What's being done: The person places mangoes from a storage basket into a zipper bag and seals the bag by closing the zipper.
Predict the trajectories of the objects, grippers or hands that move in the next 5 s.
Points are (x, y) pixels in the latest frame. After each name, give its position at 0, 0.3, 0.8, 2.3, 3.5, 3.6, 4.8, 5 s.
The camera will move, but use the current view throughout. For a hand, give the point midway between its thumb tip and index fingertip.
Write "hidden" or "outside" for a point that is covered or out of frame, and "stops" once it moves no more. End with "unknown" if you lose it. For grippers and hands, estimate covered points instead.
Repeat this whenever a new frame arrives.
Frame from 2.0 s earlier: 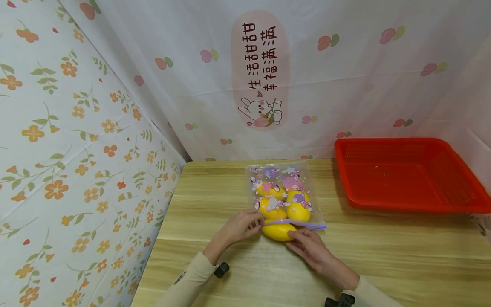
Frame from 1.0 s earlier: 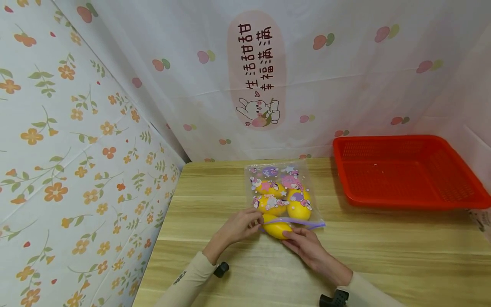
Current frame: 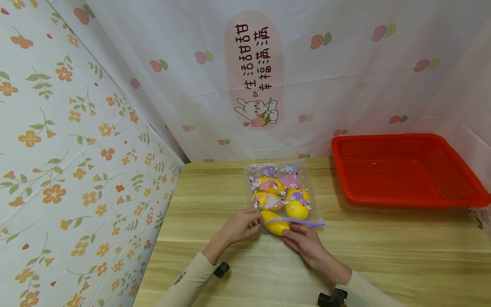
yellow mango: (275, 224) (275, 224) (271, 220) (268, 213) stops
left hand: (264, 227) (264, 228) (264, 228) (262, 228) (250, 231) stops
right hand: (290, 229) (289, 231) (285, 228) (292, 235) (293, 249) (291, 249) (273, 242) (269, 239)

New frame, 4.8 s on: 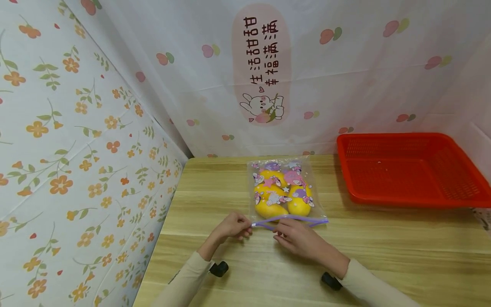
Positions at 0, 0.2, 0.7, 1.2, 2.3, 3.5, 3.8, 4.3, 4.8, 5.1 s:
right hand: (277, 238) (273, 235) (260, 228) (259, 225) (260, 223) (277, 221) (277, 221) (279, 223) (291, 221) (300, 221)

